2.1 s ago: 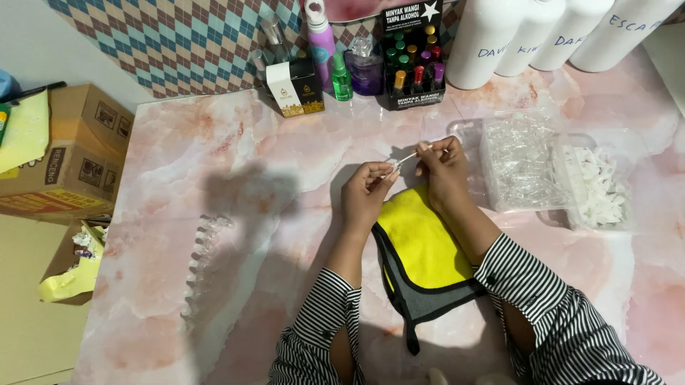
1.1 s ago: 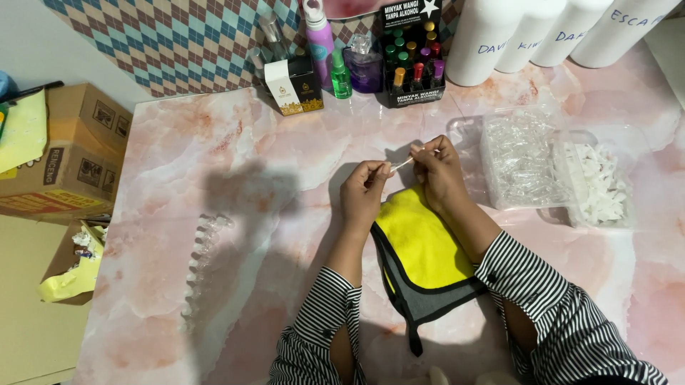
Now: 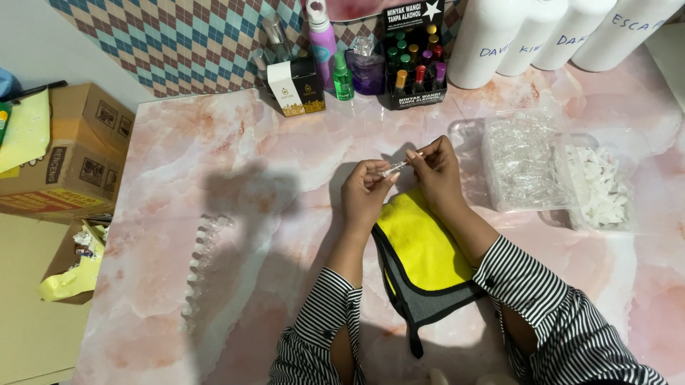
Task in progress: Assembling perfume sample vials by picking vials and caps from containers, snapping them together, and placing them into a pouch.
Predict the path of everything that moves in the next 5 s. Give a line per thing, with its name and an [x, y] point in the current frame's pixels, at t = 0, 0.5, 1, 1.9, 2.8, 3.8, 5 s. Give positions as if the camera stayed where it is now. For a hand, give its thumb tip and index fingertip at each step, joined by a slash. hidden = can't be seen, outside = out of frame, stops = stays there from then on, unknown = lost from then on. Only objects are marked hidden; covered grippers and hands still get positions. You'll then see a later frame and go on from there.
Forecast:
left hand: [396, 176]/[386, 167] [400, 181]/[389, 169] [394, 170]/[392, 167] [397, 171]/[392, 168] [403, 182]/[392, 172] [385, 163]/[390, 172] [393, 169]/[395, 176]
right hand: [409, 150]/[422, 154] [411, 149]/[425, 152] [423, 143]/[433, 149] [422, 144]/[433, 150] [412, 147]/[426, 152] [420, 142]/[431, 150] [415, 145]/[426, 151]

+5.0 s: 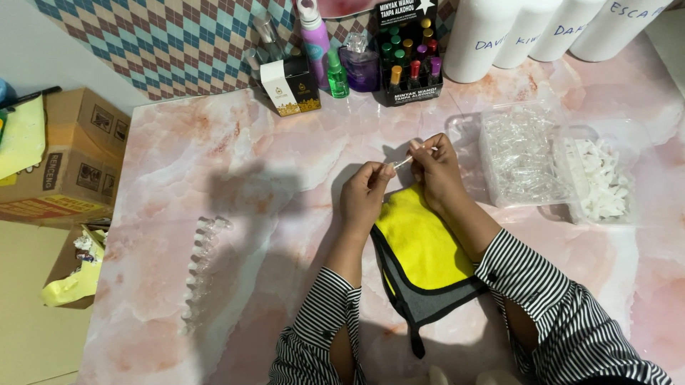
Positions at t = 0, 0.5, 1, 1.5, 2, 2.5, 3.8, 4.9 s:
left hand: [390, 167]/[392, 174] [386, 162]/[390, 173] [394, 175]/[388, 164] [389, 163]/[391, 174] [389, 165]/[390, 178] [390, 167]/[385, 161] [386, 164]/[391, 176] [386, 163]/[394, 180]

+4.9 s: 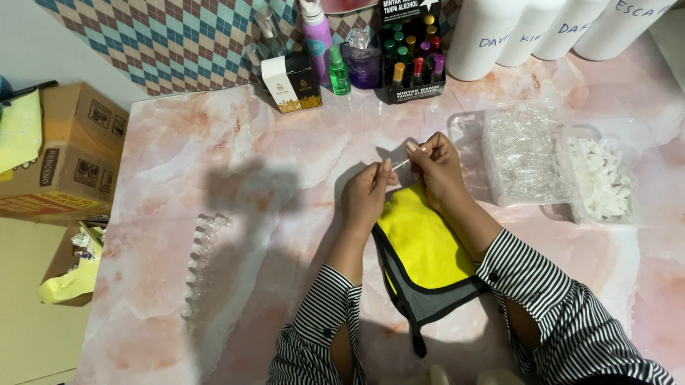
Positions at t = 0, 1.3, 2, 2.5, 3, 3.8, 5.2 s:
left hand: [389, 161]/[396, 179] [399, 175]/[391, 165] [391, 163]/[396, 169] [391, 164]/[395, 173] [404, 178]/[396, 169] [399, 173]/[396, 163] [386, 163]/[395, 160]

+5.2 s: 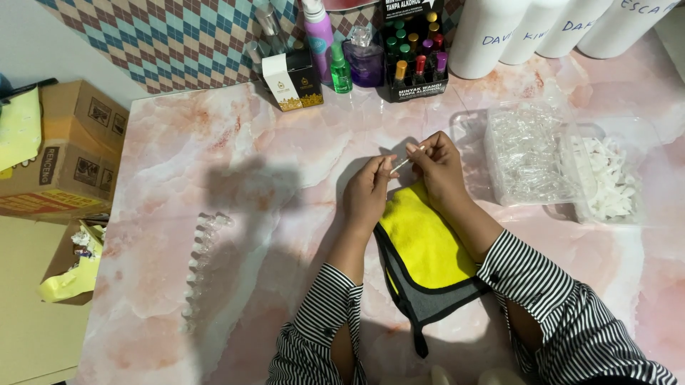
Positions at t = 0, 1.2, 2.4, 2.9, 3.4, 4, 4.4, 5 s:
left hand: [388, 162]/[396, 159] [404, 176]/[398, 166] [385, 161]/[399, 171] [397, 167]/[395, 164] [401, 176]/[396, 165] [393, 164]/[398, 163] [399, 171]/[397, 161] [405, 176]/[399, 165]
right hand: [408, 145]/[420, 150] [408, 145]/[419, 150] [406, 146]/[419, 151] [408, 143]/[421, 150] [416, 138]/[430, 147] [405, 145]/[420, 150] [422, 135]/[433, 146] [412, 142]/[424, 149]

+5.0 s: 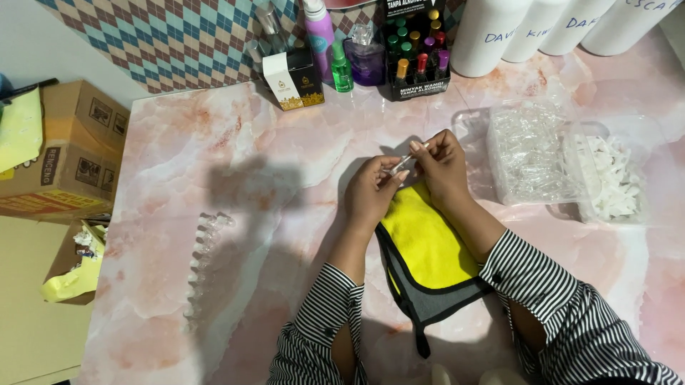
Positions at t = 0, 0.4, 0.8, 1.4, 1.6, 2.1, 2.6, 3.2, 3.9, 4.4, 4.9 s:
small clear glass vial: [397, 168] [401, 168] [397, 164] [399, 163] [401, 168] [396, 171] [398, 172] [395, 163] [384, 161] [392, 160] [393, 171]
white cotton swab: [410, 157] [410, 160] [422, 154] [415, 151] [410, 160] [419, 155] [418, 158] [428, 148] stops
yellow and gray cloth: [430, 256] [430, 256] [430, 256] [430, 256] [430, 256] [430, 256] [430, 256] [430, 256] [430, 256] [428, 275] [432, 246]
left hand: [407, 175]/[400, 164] [406, 176]/[401, 164] [400, 170]/[401, 160] [398, 166]/[401, 162] [406, 176]/[400, 163] [408, 178]/[398, 162] [406, 174]/[401, 164] [405, 176]/[399, 160] [392, 164]/[388, 150] [393, 165]/[392, 154] [398, 173]/[404, 159]
right hand: [413, 141]/[426, 148] [409, 142]/[422, 150] [429, 131]/[438, 145] [419, 136]/[432, 145] [408, 142]/[422, 148] [426, 133]/[434, 146] [420, 134]/[429, 144] [443, 127]/[449, 138] [396, 174]/[405, 170] [392, 223]/[397, 211] [410, 173]/[412, 165]

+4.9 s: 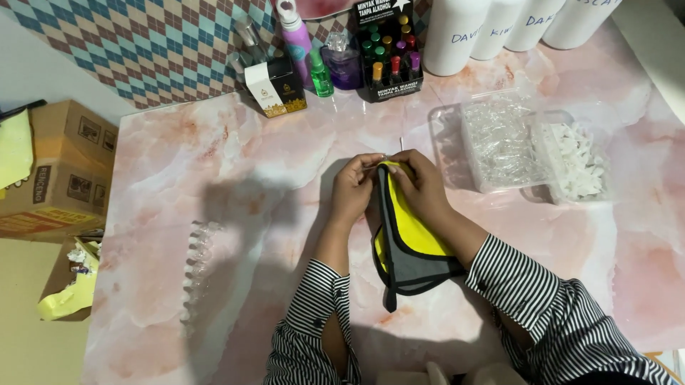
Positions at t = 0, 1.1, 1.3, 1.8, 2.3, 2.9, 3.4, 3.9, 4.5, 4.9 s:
small clear glass vial: [374, 167] [379, 164] [383, 164] [376, 156] [384, 165] [376, 160] [374, 158] [369, 155] [381, 170] [388, 173]
left hand: [378, 168]/[383, 154] [385, 171]/[380, 169] [390, 172]/[382, 171] [380, 162]/[379, 156] [388, 171]/[391, 161] [375, 159]/[379, 148] [372, 155]/[376, 144] [367, 156]/[369, 146] [398, 176]/[391, 157] [398, 175]/[390, 169]
right hand: [389, 167]/[390, 160] [390, 165]/[389, 160] [392, 162]/[391, 162] [386, 177]/[394, 171] [406, 154]/[412, 154] [386, 167]/[390, 161] [384, 169]/[387, 164] [398, 156]/[394, 153] [411, 170]/[411, 154] [417, 168]/[413, 161]

